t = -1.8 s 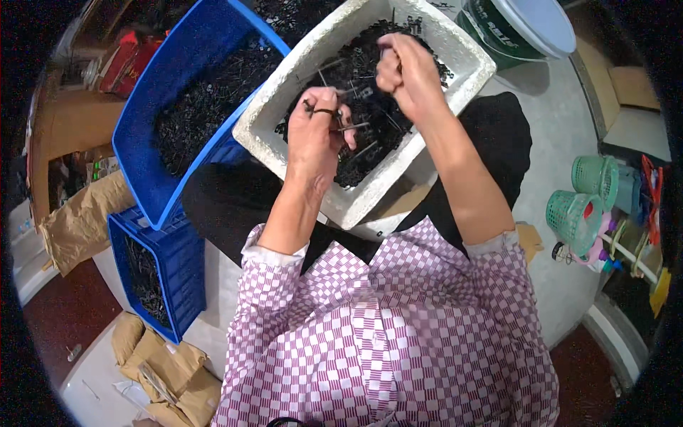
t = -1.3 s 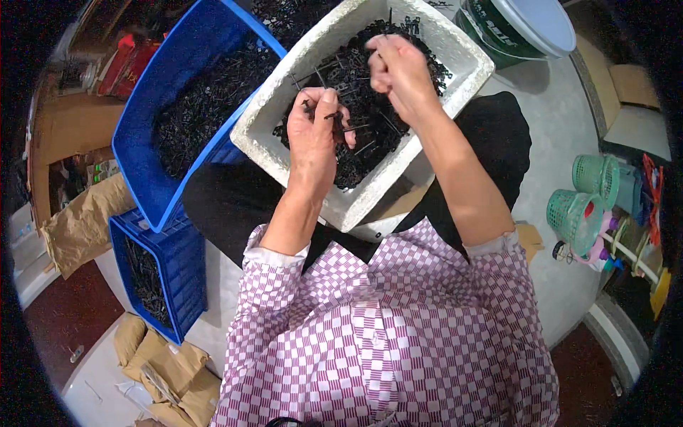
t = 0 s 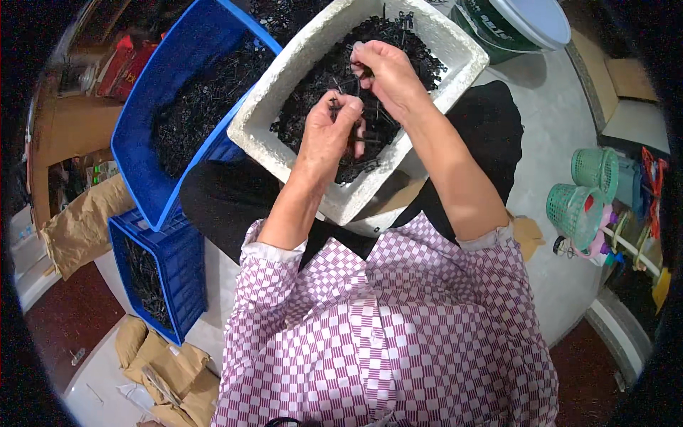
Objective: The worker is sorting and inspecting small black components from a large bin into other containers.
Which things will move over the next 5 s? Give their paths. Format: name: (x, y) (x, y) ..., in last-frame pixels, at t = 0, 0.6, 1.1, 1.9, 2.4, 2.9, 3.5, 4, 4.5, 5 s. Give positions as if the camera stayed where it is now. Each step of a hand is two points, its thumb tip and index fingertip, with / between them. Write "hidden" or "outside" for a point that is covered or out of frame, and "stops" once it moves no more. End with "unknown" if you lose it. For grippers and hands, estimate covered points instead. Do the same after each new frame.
black plastic sprue with small clips: (348, 102) (306, 89) (322, 80) (301, 79) (289, 89) (286, 90) (265, 95) (307, 98) hidden hidden
left hand: (356, 97)/(354, 106) (303, 77)/(308, 82) (328, 74)/(327, 79) (305, 69)/(307, 74) (279, 75)/(286, 80) (280, 77)/(284, 81) (245, 84)/(255, 85) (308, 90)/(311, 95) outside (337, 88)/(336, 84)
right hand: (353, 45)/(355, 57) (327, 87)/(327, 92) (349, 54)/(353, 56) (329, 95)/(327, 96) (347, 59)/(340, 63) (317, 106)/(319, 106) (331, 84)/(325, 87) (329, 114)/(330, 114) (307, 137)/(303, 132) (388, 80)/(383, 70)

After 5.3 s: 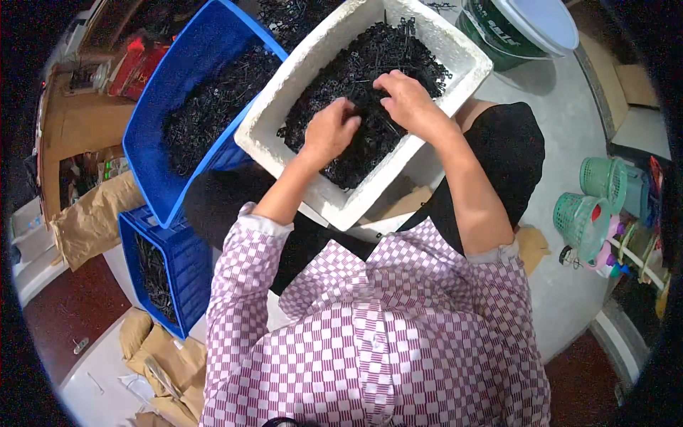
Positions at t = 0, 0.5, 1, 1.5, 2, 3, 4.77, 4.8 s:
black plastic sprue with small clips: (365, 107) (363, 95) (370, 94) (341, 105) (334, 101) (350, 87) (315, 79) (314, 78)
left hand: (355, 117)/(352, 108) (313, 102)/(313, 102) (339, 82)/(348, 84) (339, 94)/(351, 96) (322, 91)/(327, 96) (353, 108)/(341, 94) (305, 76)/(316, 79) (303, 77)/(313, 80)
right hand: (385, 94)/(380, 84) (417, 62)/(410, 54) (382, 73)/(371, 56) (376, 59)/(370, 49) (355, 85)/(359, 68) (349, 89)/(341, 77) (382, 58)/(365, 61) (385, 60)/(363, 67)

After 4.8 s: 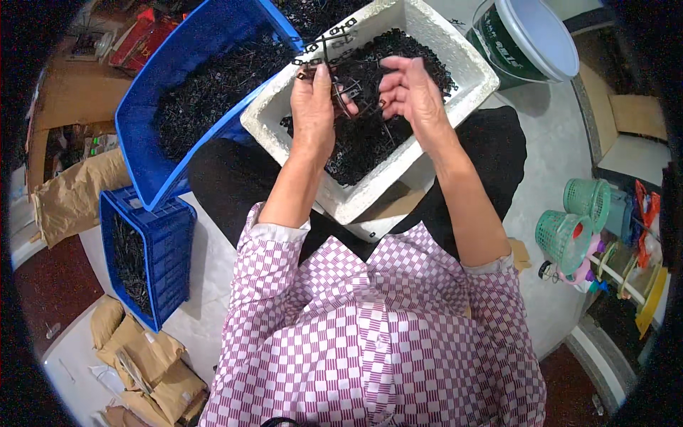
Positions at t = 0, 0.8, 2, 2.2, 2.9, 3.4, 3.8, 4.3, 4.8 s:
black plastic sprue with small clips: (335, 68) (355, 76) (368, 98) (365, 100) (337, 85) (342, 84) (323, 75) (355, 81) (334, 74)
left hand: (324, 65)/(333, 70) (346, 67)/(356, 75) (363, 89)/(365, 100) (361, 91)/(361, 101) (340, 91)/(340, 98) (334, 85)/(338, 97) (321, 71)/(331, 75) (356, 80)/(359, 84) (333, 69)/(340, 75)
right hand: (412, 61)/(384, 65) (368, 67)/(367, 72) (390, 49)/(380, 57) (397, 45)/(385, 53) (359, 58)/(363, 76) (386, 35)/(376, 40) (338, 73)/(329, 64) (371, 59)/(364, 57) (353, 62)/(350, 61)

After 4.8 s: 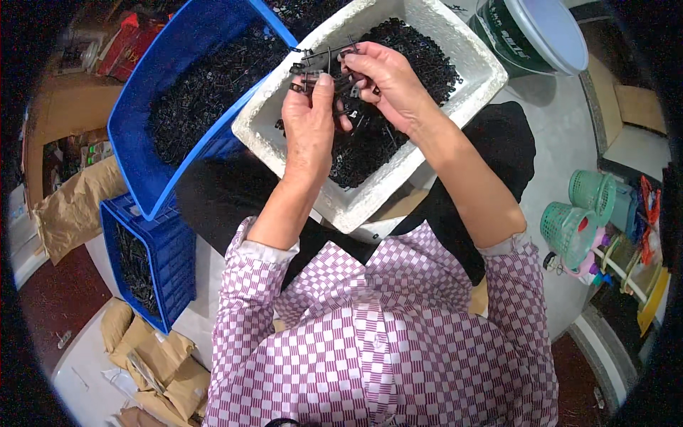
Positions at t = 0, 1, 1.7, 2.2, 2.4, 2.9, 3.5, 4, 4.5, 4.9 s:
black plastic sprue with small clips: (329, 77) (322, 78) (333, 74) (330, 75) (314, 75) (322, 70) (325, 74) (299, 84) (322, 78) (343, 93)
left hand: (328, 72)/(336, 77) (316, 67)/(324, 75) (330, 68)/(334, 74) (328, 63)/(334, 69) (301, 57)/(307, 65) (317, 58)/(322, 67) (317, 55)/(326, 67) (273, 60)/(289, 66) (302, 58)/(320, 69) (338, 86)/(344, 95)
right hand: (349, 61)/(346, 60) (337, 80)/(335, 81) (340, 96)/(332, 96) (373, 50)/(366, 49) (350, 73)/(341, 75) (342, 86)/(337, 83) (346, 72)/(332, 71) (351, 86)/(339, 84) (355, 82)/(353, 66) (375, 68)/(363, 67)

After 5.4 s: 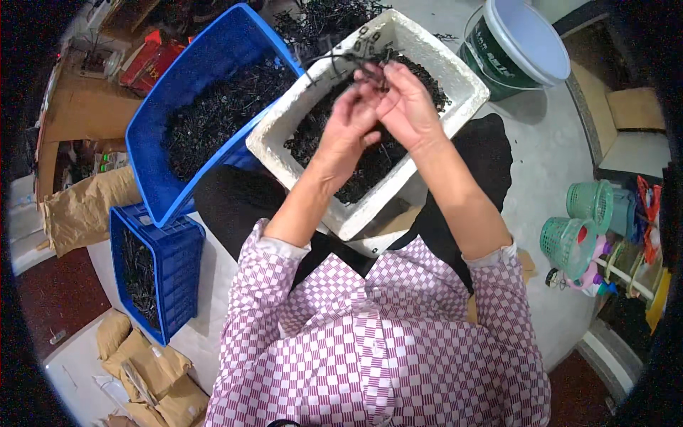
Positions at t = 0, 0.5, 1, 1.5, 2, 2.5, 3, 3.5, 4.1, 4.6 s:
black plastic sprue with small clips: (348, 60) (308, 95) (325, 100) (318, 106) (345, 117) (353, 119) (343, 124) (360, 128) (360, 131) (320, 109)
left hand: (355, 93)/(364, 96) (285, 81)/(293, 87) (316, 84)/(326, 91) (310, 92)/(321, 98) (344, 96)/(351, 108) (354, 109)/(359, 123) (347, 109)/(352, 125) (367, 118)/(363, 136) (372, 126)/(370, 142) (319, 92)/(329, 106)
right hand: (389, 67)/(385, 65) (343, 103)/(345, 99) (353, 87)/(356, 90) (387, 70)/(370, 83) (368, 78)/(365, 88) (366, 76)/(361, 84) (378, 77)/(373, 86) (362, 87)/(367, 84) (361, 94)/(359, 103) (368, 94)/(363, 100)

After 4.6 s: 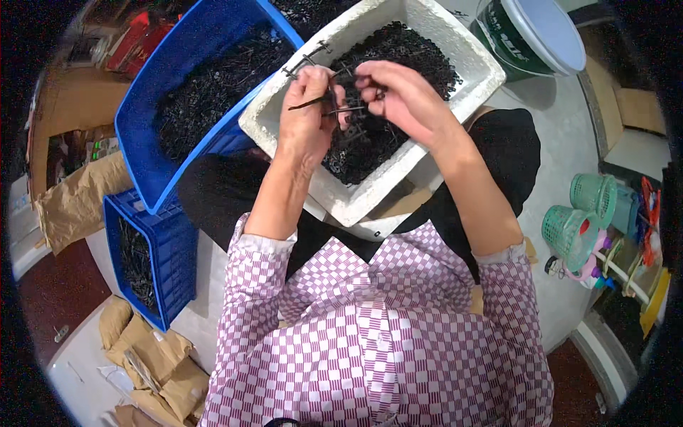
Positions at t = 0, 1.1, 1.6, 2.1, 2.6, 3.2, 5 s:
black plastic sprue with small clips: (320, 85) (320, 81) (312, 81) (312, 81) (344, 82) (306, 80) hidden
left hand: (319, 67)/(330, 82) (329, 63)/(335, 78) (300, 58)/(313, 68) (304, 58)/(314, 71) (360, 73)/(358, 85) (294, 57)/(306, 70) outside
right hand: (374, 69)/(368, 75) (348, 95)/(354, 106) (366, 70)/(356, 80) (342, 102)/(343, 102) (350, 85)/(352, 84) (343, 105)/(336, 106) (349, 157)/(343, 151)

